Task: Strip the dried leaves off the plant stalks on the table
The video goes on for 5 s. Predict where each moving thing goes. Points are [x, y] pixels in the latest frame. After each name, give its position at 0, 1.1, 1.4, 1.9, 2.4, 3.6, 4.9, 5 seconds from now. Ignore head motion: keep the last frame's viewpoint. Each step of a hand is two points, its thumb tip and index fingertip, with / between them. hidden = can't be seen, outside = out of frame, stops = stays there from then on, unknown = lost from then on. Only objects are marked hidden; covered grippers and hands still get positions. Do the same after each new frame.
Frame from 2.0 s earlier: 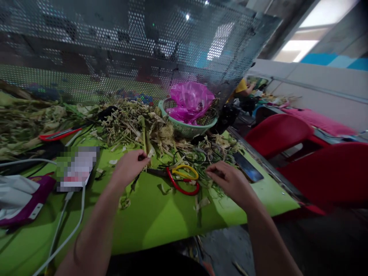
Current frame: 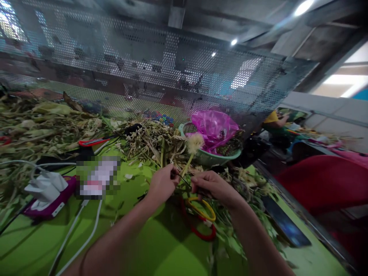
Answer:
stalk with fluffy pale head: [191, 155] [195, 154] [190, 152] [197, 165] [204, 173] [192, 169] stops
long yellow-green dried leaf: hidden hidden hidden hidden hidden [192, 157] [171, 153] [164, 156]
left hand: [176, 177]/[177, 176] [192, 180]/[187, 186] [190, 182]/[184, 183] [197, 202]/[194, 201] [201, 240]/[198, 231] [186, 177]/[182, 178] [180, 169]/[176, 167] [177, 167]/[172, 163]
right hand: [191, 177]/[194, 190] [200, 166]/[202, 161] [189, 171]/[191, 163] [196, 166]/[196, 167] [203, 168]/[204, 168] [190, 169]/[192, 173] [190, 173]/[186, 173] [192, 188]/[189, 191]

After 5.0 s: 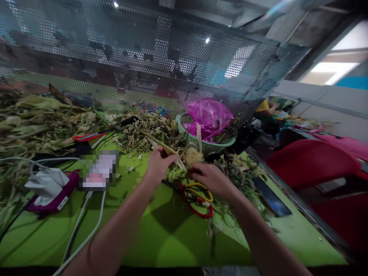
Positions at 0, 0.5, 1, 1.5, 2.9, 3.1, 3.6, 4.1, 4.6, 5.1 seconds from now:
red and yellow handled scissors: [194, 197] [198, 190] [200, 196] [184, 183] [200, 199] stops
long yellow-green dried leaf: [164, 146] [150, 151] [146, 153] [144, 162] [171, 151] [173, 149] [195, 148] [197, 155] [198, 156] [183, 144]
left hand: [177, 156]/[172, 153] [170, 150]/[168, 149] [162, 146]/[160, 146] [167, 149]/[165, 150] [181, 166]/[181, 166] [183, 170]/[180, 173] [182, 164]/[183, 169] [192, 168]/[185, 173] [194, 172]/[188, 173] [183, 161]/[180, 164]
right hand: [192, 175]/[189, 177] [207, 196]/[194, 177] [193, 195]/[189, 175] [179, 177]/[173, 169] [182, 166]/[183, 158] [179, 160]/[181, 158] [184, 157]/[185, 157] [203, 147]/[196, 148] [210, 146]/[206, 149] [216, 143]/[213, 145]

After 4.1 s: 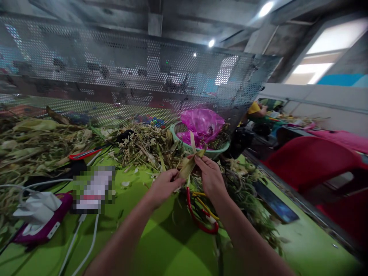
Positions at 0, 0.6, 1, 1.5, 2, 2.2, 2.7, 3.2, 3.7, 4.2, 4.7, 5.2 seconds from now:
long yellow-green dried leaf: [190, 165] [191, 166] [175, 155] [168, 153] [168, 153] [165, 156] [166, 161] [163, 161] [171, 152] [170, 155] [166, 155] [165, 156]
left hand: [186, 179]/[180, 185] [188, 183]/[183, 184] [177, 172]/[174, 175] [173, 166]/[173, 169] [174, 169]/[172, 166] [174, 167]/[172, 167] [177, 172]/[175, 167] [176, 170]/[174, 169] [176, 171]/[173, 173] [174, 170]/[172, 174] [173, 171]/[170, 173] [174, 167]/[172, 172]
right hand: [195, 156]/[189, 158] [202, 154]/[198, 158] [207, 151]/[205, 153] [170, 178]/[168, 177] [177, 171]/[177, 173] [178, 170]/[179, 173] [177, 171]/[179, 170] [177, 171]/[178, 174] [175, 169]/[177, 174] [175, 169]/[177, 174] [175, 173]/[174, 169] [175, 172]/[176, 173]

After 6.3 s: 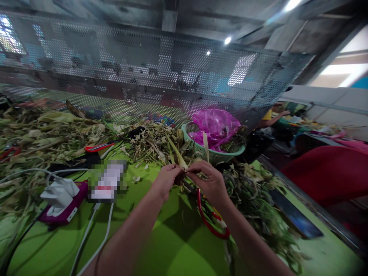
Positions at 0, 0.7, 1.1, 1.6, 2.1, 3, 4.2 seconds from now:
long yellow-green dried leaf: [178, 155] [177, 156] [178, 155] [189, 152] [187, 153] [184, 153] [184, 154]

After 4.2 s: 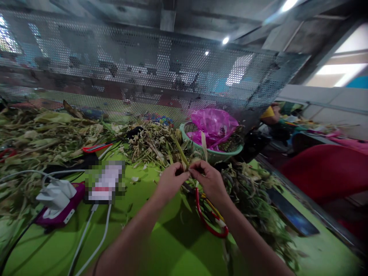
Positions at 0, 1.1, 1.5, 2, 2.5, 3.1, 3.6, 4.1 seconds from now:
long yellow-green dried leaf: [182, 154] [190, 155] [192, 155] [189, 156] [180, 153] [182, 157] [176, 157] [181, 156]
left hand: [189, 174]/[187, 176] [187, 173]/[185, 176] [184, 170]/[182, 175] [183, 170]/[181, 173] [181, 169]/[179, 173] [187, 173]/[186, 172] [186, 170]/[183, 171] [187, 169]/[184, 174]

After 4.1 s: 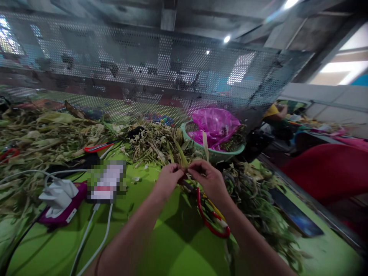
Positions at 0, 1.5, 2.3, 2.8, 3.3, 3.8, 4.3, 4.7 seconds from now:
red and yellow handled scissors: [210, 211] [210, 211] [210, 211] [210, 211] [220, 207] [216, 206] [207, 203] [210, 202]
long yellow-green dried leaf: [182, 156] [187, 155] [198, 161] [184, 154] [179, 151] [181, 151] [189, 159] [180, 166]
left hand: [188, 168]/[185, 174] [189, 170]/[188, 173] [188, 167]/[186, 167] [178, 162]/[176, 163] [175, 160]/[172, 160] [176, 161]/[174, 162] [185, 167]/[182, 168] [186, 168]/[182, 170]
right hand: [190, 170]/[190, 169] [191, 170]/[192, 170] [192, 168]/[190, 168] [206, 186]/[205, 186] [228, 212]/[217, 194] [213, 206]/[206, 183] [200, 197]/[194, 180] [200, 196]/[195, 188]

